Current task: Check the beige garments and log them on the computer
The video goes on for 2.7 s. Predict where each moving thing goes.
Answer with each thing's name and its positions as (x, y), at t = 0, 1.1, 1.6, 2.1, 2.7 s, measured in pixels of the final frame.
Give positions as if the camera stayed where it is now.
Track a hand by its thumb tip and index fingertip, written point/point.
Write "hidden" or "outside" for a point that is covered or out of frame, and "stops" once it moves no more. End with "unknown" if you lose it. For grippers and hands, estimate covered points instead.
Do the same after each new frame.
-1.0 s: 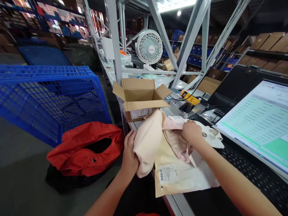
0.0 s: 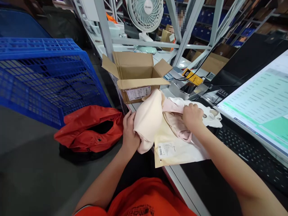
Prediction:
beige padded bra: (148, 119) hidden (174, 114) (178, 122) (178, 122)
pale pink bra: (176, 116) (171, 111) (191, 123) stops
right hand: (188, 111)/(187, 111) (175, 123)/(178, 122) outside outside outside

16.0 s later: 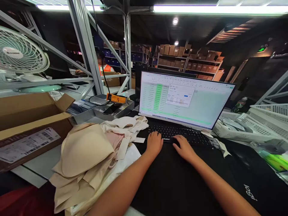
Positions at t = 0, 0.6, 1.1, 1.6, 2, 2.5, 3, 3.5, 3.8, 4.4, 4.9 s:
left hand: (162, 139)/(161, 137) (160, 138)/(158, 134) (158, 137)/(156, 130) (160, 138)/(159, 134) stops
right hand: (175, 143)/(173, 138) (179, 135)/(176, 130) (178, 134)/(176, 130) (165, 137)/(164, 132) (166, 136)/(166, 132) (171, 136)/(170, 132) (181, 133)/(181, 130) stops

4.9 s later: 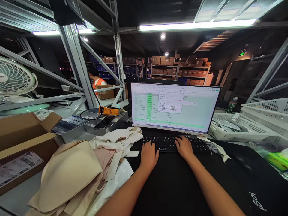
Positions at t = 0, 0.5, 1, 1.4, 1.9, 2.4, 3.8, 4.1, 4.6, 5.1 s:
right hand: (176, 141)/(176, 138) (176, 141)/(176, 137) (176, 141)/(176, 137) (176, 141)/(176, 137) (176, 141)/(177, 136) (176, 141)/(177, 136) (172, 144)/(170, 140) (175, 143)/(173, 138) (169, 145)/(169, 140) (162, 146)/(161, 143)

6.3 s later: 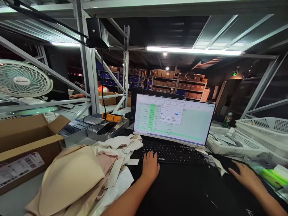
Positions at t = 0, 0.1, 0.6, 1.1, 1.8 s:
black computer mouse: (235, 171) (237, 174) (239, 176) stops
right hand: (228, 166)/(229, 161) (231, 173)/(232, 165) (234, 177)/(232, 170) (234, 177)/(232, 170) (235, 177)/(236, 170)

